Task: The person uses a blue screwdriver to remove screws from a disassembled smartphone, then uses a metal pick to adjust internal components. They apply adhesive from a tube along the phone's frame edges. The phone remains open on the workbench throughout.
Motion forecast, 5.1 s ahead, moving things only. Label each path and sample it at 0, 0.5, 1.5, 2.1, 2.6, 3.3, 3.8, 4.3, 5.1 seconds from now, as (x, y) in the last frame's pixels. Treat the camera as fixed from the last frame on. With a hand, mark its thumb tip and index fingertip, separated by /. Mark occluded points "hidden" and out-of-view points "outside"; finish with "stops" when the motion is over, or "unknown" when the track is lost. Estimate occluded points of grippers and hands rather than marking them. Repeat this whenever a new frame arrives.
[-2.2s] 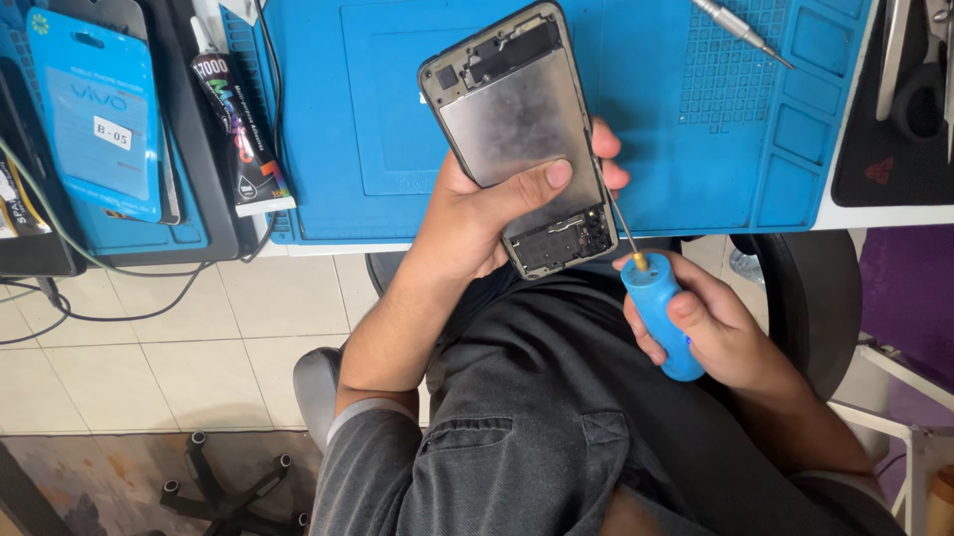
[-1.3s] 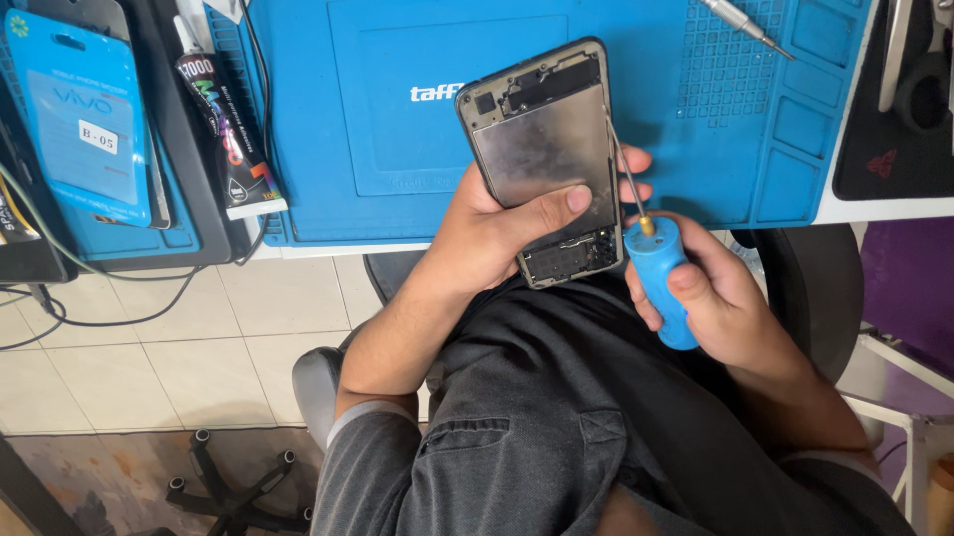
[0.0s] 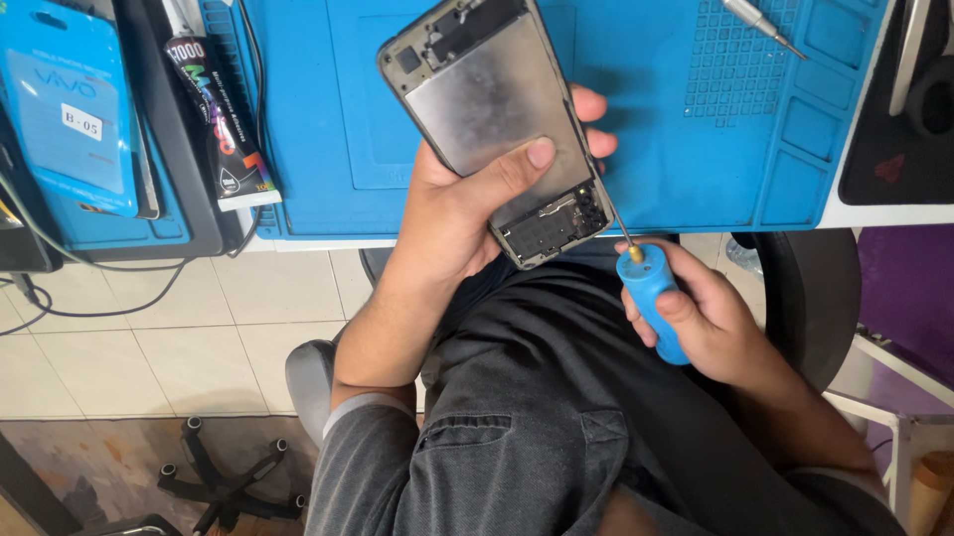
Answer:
smartphone with open back: (496, 127) (525, 144) (504, 231) (522, 244) (476, 244) (484, 241) (526, 246) (519, 262) (526, 127)
blue-handled tool with thin metal shaft: (653, 299) (658, 269) (742, 247) (731, 237) (770, 239) (763, 253) (717, 238) (729, 207) (728, 183)
left hand: (543, 148)/(552, 87) (566, 178)/(586, 119) (472, 221)/(582, 125) (511, 208)/(605, 149) (430, 218)/(550, 137) (450, 202)/(553, 126) (519, 201)/(614, 128) (522, 213)/(608, 130) (506, 271)/(537, 99)
right hand: (664, 298)/(621, 254) (670, 264)/(628, 218) (731, 283)/(710, 215) (718, 273)/(701, 201) (765, 265)/(727, 197) (750, 294)/(716, 211) (706, 280)/(679, 214) (712, 247)/(695, 179) (676, 192)/(723, 108)

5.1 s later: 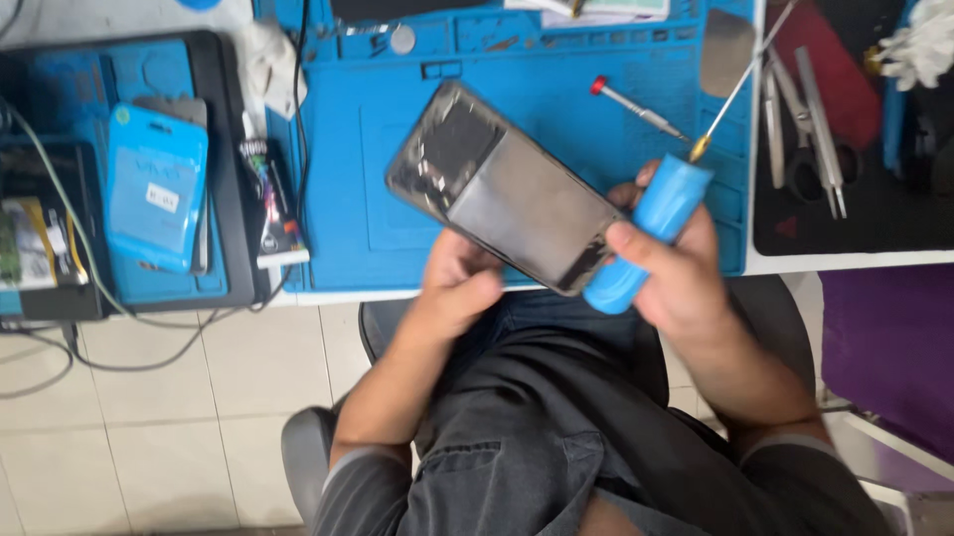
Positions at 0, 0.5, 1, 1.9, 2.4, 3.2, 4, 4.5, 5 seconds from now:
smartphone with open back: (507, 189) (436, 187) (424, 191) (472, 174) (486, 177) (494, 202) (504, 216) (517, 224) (514, 222)
blue-handled tool with thin metal shaft: (651, 228) (641, 345) (661, 291) (623, 299) (623, 283) (626, 306) (618, 286) (625, 278) (674, 279)
left hand: (496, 269)/(512, 170) (475, 206)/(483, 160) (468, 209)/(476, 165) (509, 197)/(515, 157) (523, 210)/(534, 175) (517, 209)/(517, 180) (528, 214)/(513, 188) (537, 219)/(522, 191) (520, 222)/(508, 147)
right hand: (616, 235)/(640, 180) (652, 337)/(604, 311) (677, 274)/(628, 249) (633, 290)/(593, 263) (635, 278)/(597, 247) (628, 308)/(595, 272) (621, 291)/(594, 252) (628, 282)/(601, 242) (684, 288)/(644, 248)

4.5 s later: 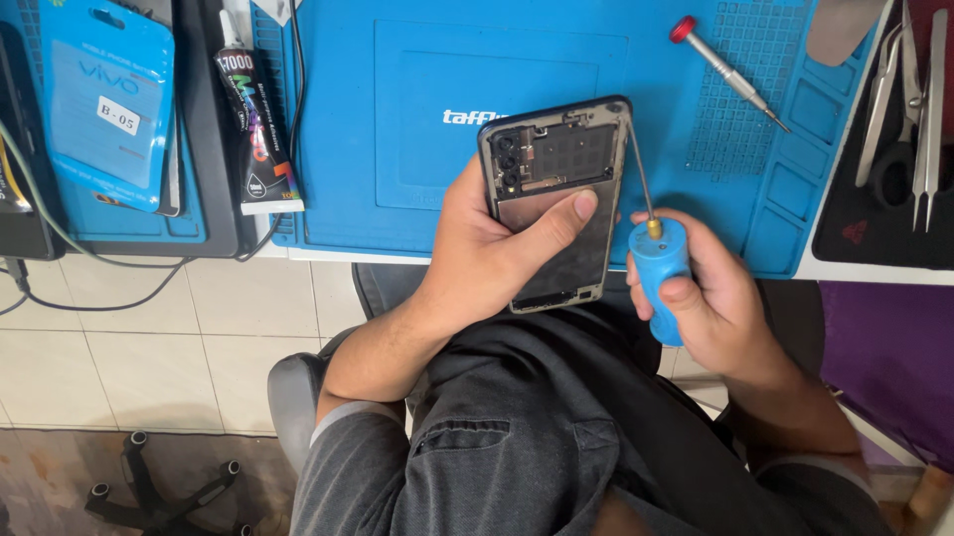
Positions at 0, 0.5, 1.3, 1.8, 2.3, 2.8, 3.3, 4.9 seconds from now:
smartphone with open back: (555, 201) (551, 203) (568, 240) (552, 247) (551, 252) (553, 253) (559, 252) (577, 188)
blue-handled tool with thin metal shaft: (663, 275) (722, 287) (740, 279) (762, 252) (770, 250) (766, 248) (744, 221) hidden
left hand: (582, 200)/(567, 158) (564, 205)/(562, 97) (571, 223)/(592, 136) (564, 236)/(585, 168) (571, 245)/(593, 176) (570, 247)/(599, 178) (580, 249)/(617, 156) (546, 191)/(484, 110)
right hand: (671, 286)/(638, 224) (736, 305)/(689, 240) (732, 298)/(710, 240) (740, 292)/(730, 222) (756, 293)/(738, 214) (743, 295)/(730, 215) (726, 268)/(712, 193) unknown

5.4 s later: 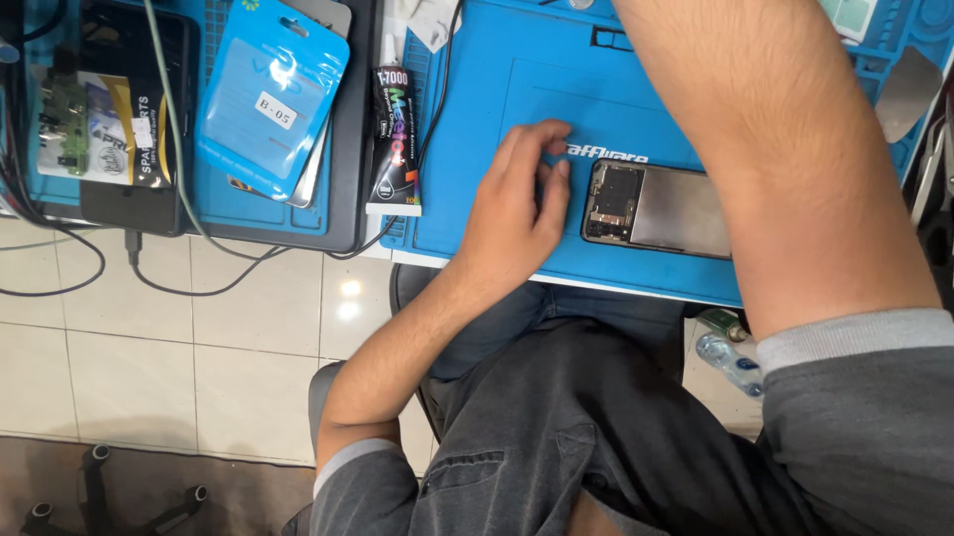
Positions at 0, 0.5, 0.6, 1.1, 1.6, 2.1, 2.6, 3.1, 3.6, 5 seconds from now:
smartphone with open back: (671, 210) (671, 210) (671, 210) (678, 224) (802, 240) (856, 263) (807, 261) (783, 276) (756, 265) (774, 292)
small SIM card tray: hidden hidden hidden hidden (646, 78) (773, 209) (728, 202) (720, 243) hidden hidden
left hand: (561, 166)/(565, 122) (579, 54)/(589, 36) (583, 47)/(589, 33) (607, 49)/(603, 31) (643, 88)/(660, 71) (745, 222)/(786, 206) (732, 216)/(761, 159) (709, 237)/(757, 198) (706, 226)/(734, 187) (732, 270)/(757, 215)

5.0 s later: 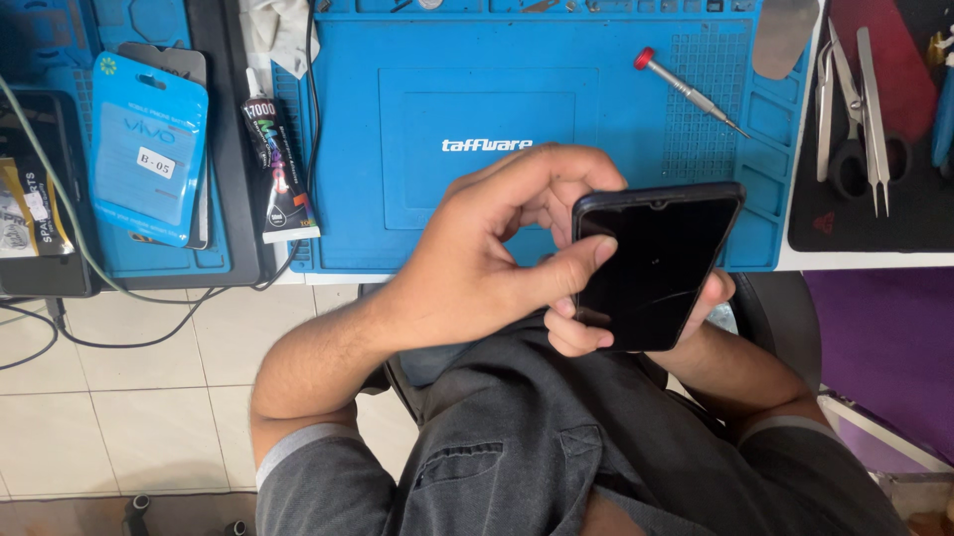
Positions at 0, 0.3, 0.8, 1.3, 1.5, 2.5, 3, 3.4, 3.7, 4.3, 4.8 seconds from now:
smartphone with open back: (653, 265) (640, 247) (620, 213) (558, 206) (575, 197) (565, 194) stops
silver precision screwdriver with red cap: (687, 89) (687, 89) (687, 89) (687, 89) (687, 89) hidden hidden (587, 94) (579, 101) (602, 91) (590, 95)
left hand: (601, 251)/(609, 194) (593, 224)/(598, 164) (574, 186)/(568, 134) (504, 170)/(509, 141) (510, 174)/(510, 151) unknown
right hand: (733, 284)/(587, 250) (716, 254)/(568, 245) (711, 222)/(558, 224) (565, 275)/(565, 154) (654, 159)/(676, 82) unknown

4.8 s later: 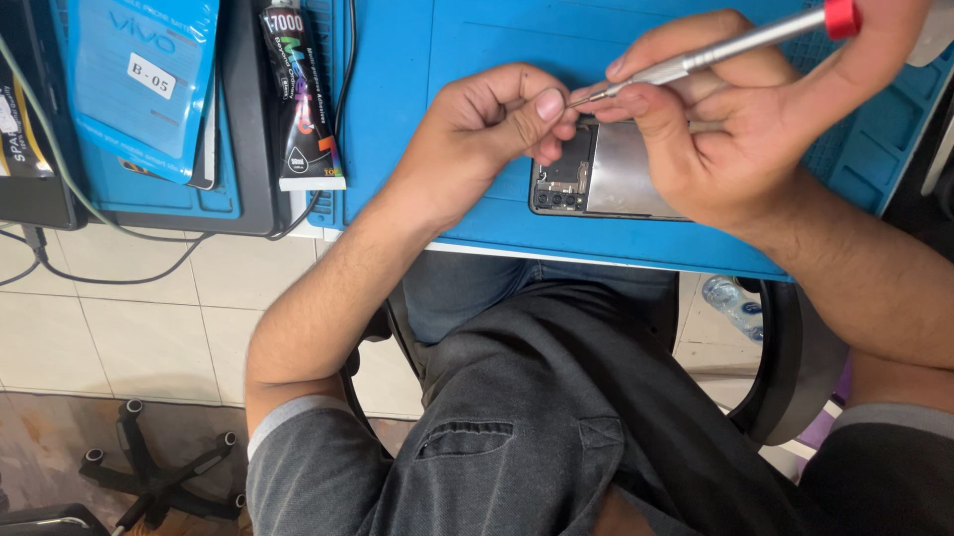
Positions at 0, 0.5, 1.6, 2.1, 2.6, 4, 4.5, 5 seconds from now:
silver precision screwdriver with red cap: (723, 52) (623, 75) (621, 46) (651, 61) (643, 82) hidden (546, 139) (695, 16)
left hand: (554, 99)/(570, 114) (510, 147)/(556, 120) (543, 146)/(541, 122) (551, 143)/(531, 100) (545, 153)/(523, 120) unknown
right hand: (631, 78)/outside (574, 109)/(650, 9) (610, 58)/outside (625, 87)/outside (587, 118)/(670, 15) (537, 185)/(534, 149) (541, 152)/(549, 105) (747, 27)/(774, 1)

